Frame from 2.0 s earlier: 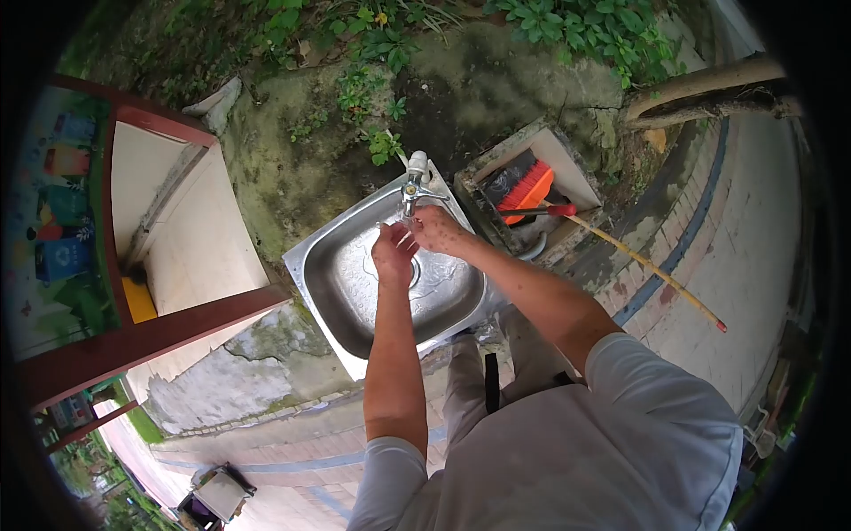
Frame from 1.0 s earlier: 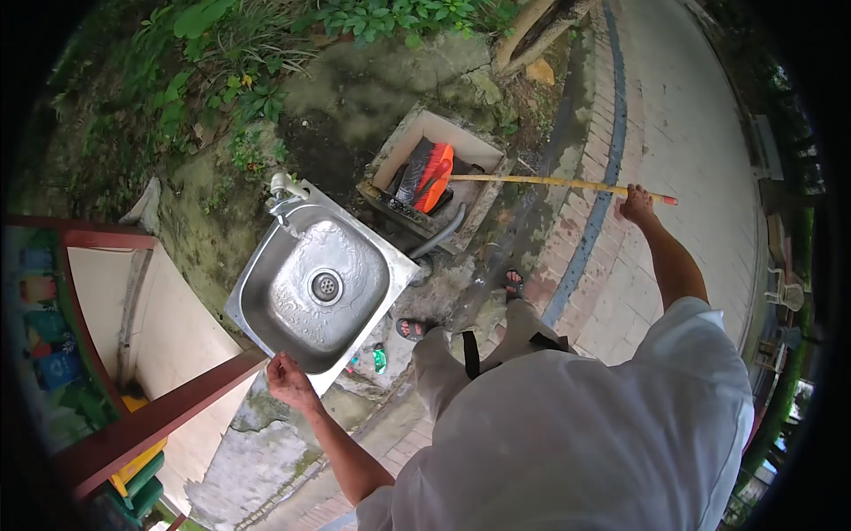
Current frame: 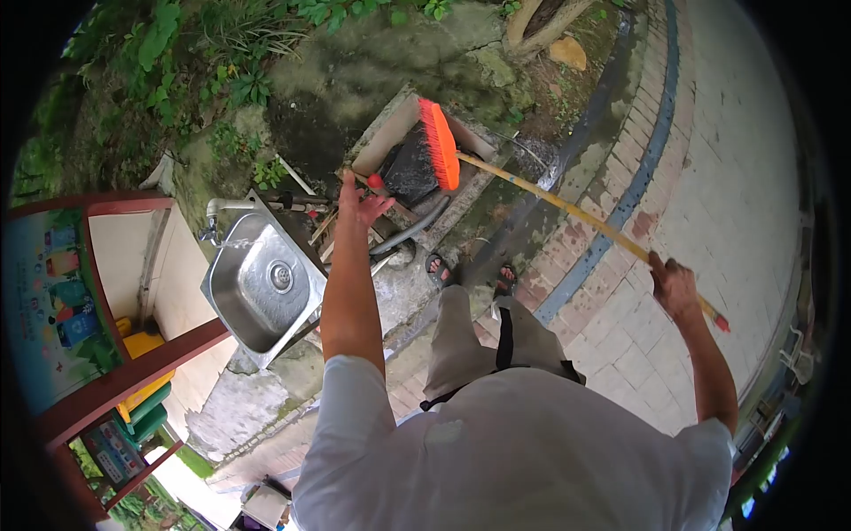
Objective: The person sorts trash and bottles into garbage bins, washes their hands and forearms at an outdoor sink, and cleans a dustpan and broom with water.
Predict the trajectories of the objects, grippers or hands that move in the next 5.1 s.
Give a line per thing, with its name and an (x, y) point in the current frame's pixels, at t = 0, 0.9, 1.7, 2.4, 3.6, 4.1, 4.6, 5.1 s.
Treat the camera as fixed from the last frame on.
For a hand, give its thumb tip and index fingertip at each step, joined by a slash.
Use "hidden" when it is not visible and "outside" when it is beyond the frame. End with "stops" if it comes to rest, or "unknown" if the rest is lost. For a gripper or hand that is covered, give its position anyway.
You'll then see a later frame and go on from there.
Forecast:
orange broom with yellow handle: (552, 199) (576, 220) (581, 217) (586, 237) (550, 257) (552, 258) (544, 258) (566, 250)
dark metal dustpan with long red-tipped handle: (410, 170) (405, 166) (396, 140) (391, 142) (427, 155) (428, 168) stops
left hand: (351, 173)/(364, 192) (377, 235)/(375, 232) (356, 263)/(355, 262) (351, 264)/(349, 258) (388, 220)/(392, 220) (386, 230)/(388, 233) (374, 226)/(374, 229) (349, 237)/(353, 241)
right hand: (657, 273)/(655, 254) (683, 313)/(686, 296) (694, 313)/(699, 309) (711, 331)/(719, 329) (657, 359)/(662, 361) (657, 357)/(664, 359) (640, 362)/(645, 364) (670, 368)/(675, 366)

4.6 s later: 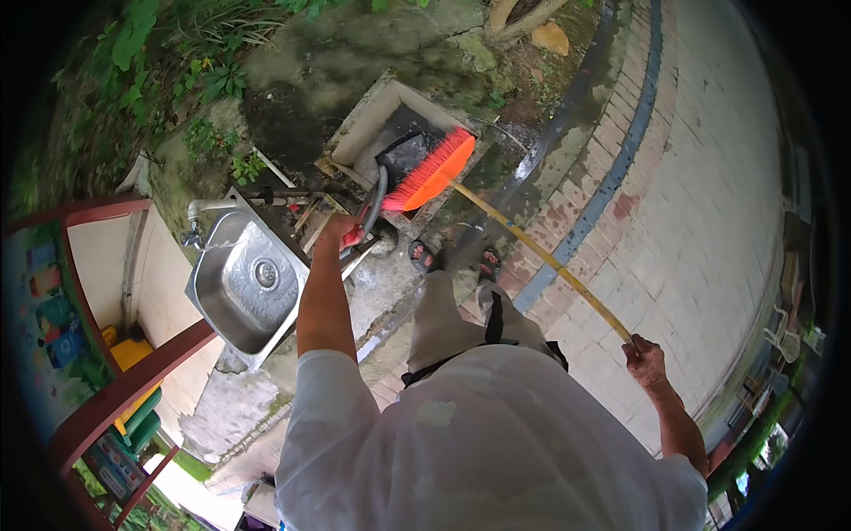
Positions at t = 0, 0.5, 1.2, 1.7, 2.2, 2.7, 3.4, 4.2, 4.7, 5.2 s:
orange broom with yellow handle: (532, 244) (552, 237) (580, 200) (587, 203) (581, 207) (575, 205) (571, 202) (554, 196) (554, 196) (560, 189)
left hand: (360, 219)/(360, 222) (336, 231)/(340, 236) (369, 258)/(368, 257) (388, 257)/(385, 252) (368, 242)/(368, 243) (358, 245)/(363, 245) (374, 248)/(381, 249) (404, 265)/(404, 263) (390, 265)/(400, 263) (396, 265)/(406, 262)
right hand: (630, 345)/(636, 347) (659, 351)/(664, 349) (669, 333)/(672, 331) (660, 338)/(662, 339) (657, 340)/(660, 343) (660, 337)/(663, 339) (661, 336)/(664, 340) (652, 325)/(656, 320) stops

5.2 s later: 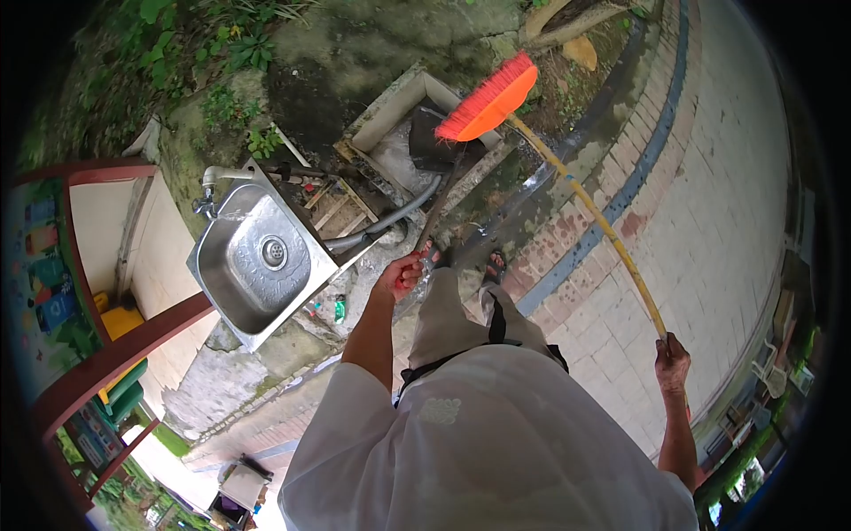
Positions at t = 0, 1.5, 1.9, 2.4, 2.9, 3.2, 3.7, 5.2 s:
orange broom with yellow handle: (586, 200) (602, 214) (567, 204) (514, 187) (525, 193) (517, 185) (475, 156) (475, 156)
dark metal dustpan with long red-tipped handle: (436, 143) (425, 121) (396, 81) (369, 102) (379, 100) (410, 98) (395, 81) (271, 138)
left hand: (415, 257)/(426, 254) (379, 272)/(393, 262) (361, 300)/(370, 278) (374, 314)/(375, 292) (382, 305)/(380, 296) (388, 302)/(386, 290) (349, 361)/(341, 340) (218, 263)/(216, 264)
right hand: (663, 342)/(665, 339) (680, 341)/(687, 329) (652, 277)/(655, 262) (590, 237)/(591, 235) (598, 233)/(600, 232) (596, 242)/(598, 239) (446, 247)/(429, 226) (237, 231)/(238, 216)

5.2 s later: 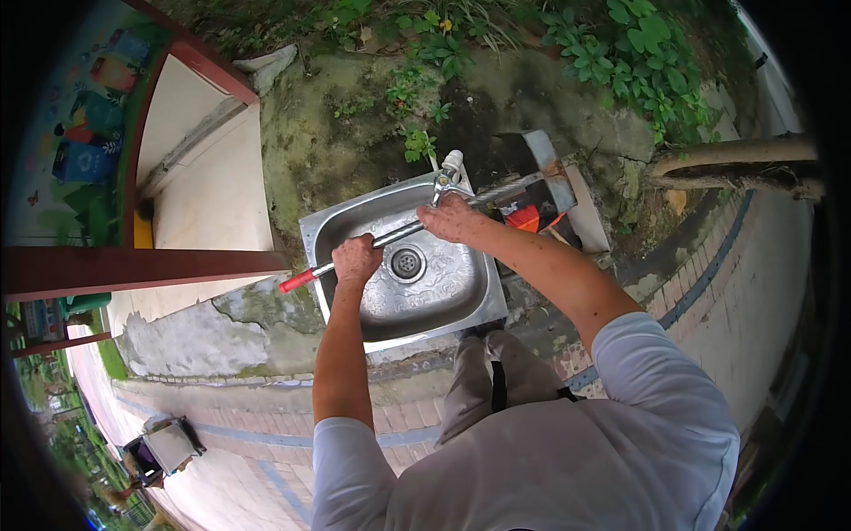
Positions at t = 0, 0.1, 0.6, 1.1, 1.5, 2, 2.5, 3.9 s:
dark metal dustpan with long red-tipped handle: (527, 170) (522, 172) (490, 185) (526, 168) (545, 166) (628, 185) (571, 183) (597, 173)
left hand: (376, 249)/(369, 247) (363, 259)/(358, 256) (333, 286)/(328, 285) (367, 273)/(357, 272) (410, 258)/(391, 259) (404, 211)/(397, 210) (355, 270)/(348, 272) (579, 318)/(590, 347)
right hand: (427, 230)/(431, 215) (434, 222)/(434, 214) (411, 235)/(406, 229) (485, 206)/(482, 196) (440, 237)/(443, 225) (542, 200)/(545, 192) (410, 250)/(403, 243) (577, 251)/(578, 247)

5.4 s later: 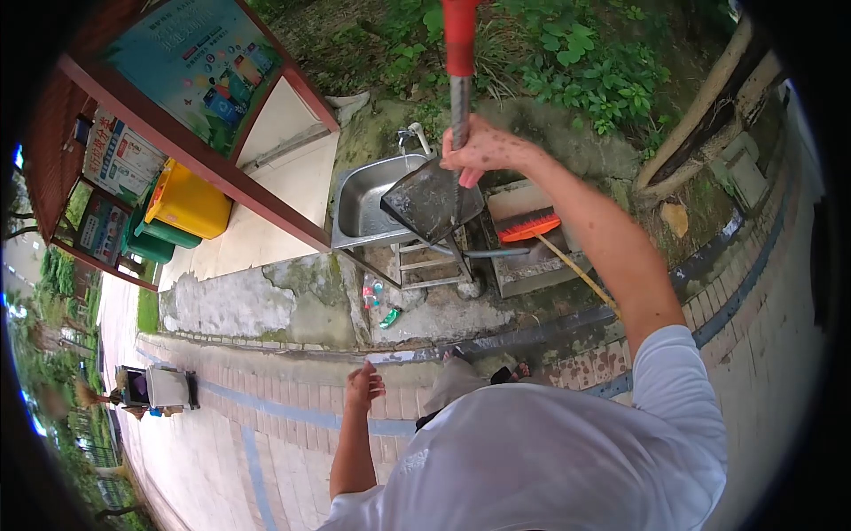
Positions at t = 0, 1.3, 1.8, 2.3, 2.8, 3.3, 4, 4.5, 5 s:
dark metal dustpan with long red-tipped handle: (431, 202) (338, 189) (336, 178) (353, 195) (341, 176) (341, 175) (347, 185) (344, 196) (335, 159)
left hand: (368, 362)/(375, 370) (360, 476)/(356, 475) (365, 475)/(362, 473) (354, 347)/(365, 349) (388, 286)/(400, 289) (394, 295)/(395, 301) (390, 295)/(393, 299) (329, 264)/(358, 265) (362, 352)/(373, 352)
right hand: (445, 162)/(454, 161) (375, 222)/(374, 220) (382, 168)/(385, 169) (393, 255)/(390, 249) (402, 249)/(395, 246) (405, 241)/(390, 225) (391, 243)/(397, 247) (377, 215)/(379, 221) (410, 223)/(400, 224)

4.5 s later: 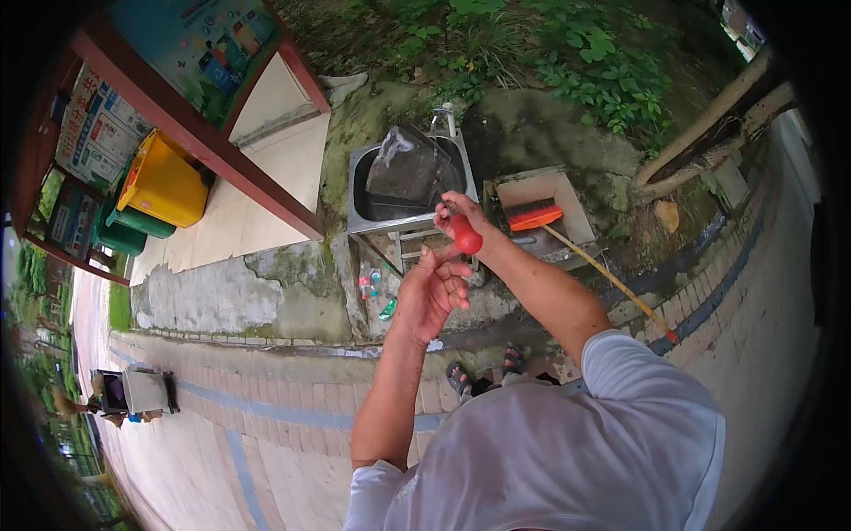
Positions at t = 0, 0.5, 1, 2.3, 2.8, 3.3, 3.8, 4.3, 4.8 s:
orange broom with yellow handle: (593, 263) (593, 263) (593, 263) (593, 263) (593, 263) (593, 263) (599, 258) (594, 246) (598, 232)
dark metal dustpan with long red-tipped handle: (407, 170) (389, 127) (400, 115) (367, 175) (378, 158) (277, 178) (324, 353) (404, 471) (406, 391)
left hand: (424, 248)/(460, 250) (423, 352)/(430, 351) (412, 369)/(418, 366) (398, 370)/(408, 372) (406, 373)/(410, 368) (463, 321)/(454, 311) (343, 435)/(344, 442) (390, 493)/(384, 492) (367, 444)/(371, 446)
right hand: (447, 194)/(447, 201) (474, 206)/(462, 207) (485, 195)/(470, 196) (455, 208)/(444, 214) (467, 235)/(473, 233) (390, 288)/(388, 271) (614, 294)/(626, 282) (606, 303)/(604, 294) (610, 272)/(609, 272)

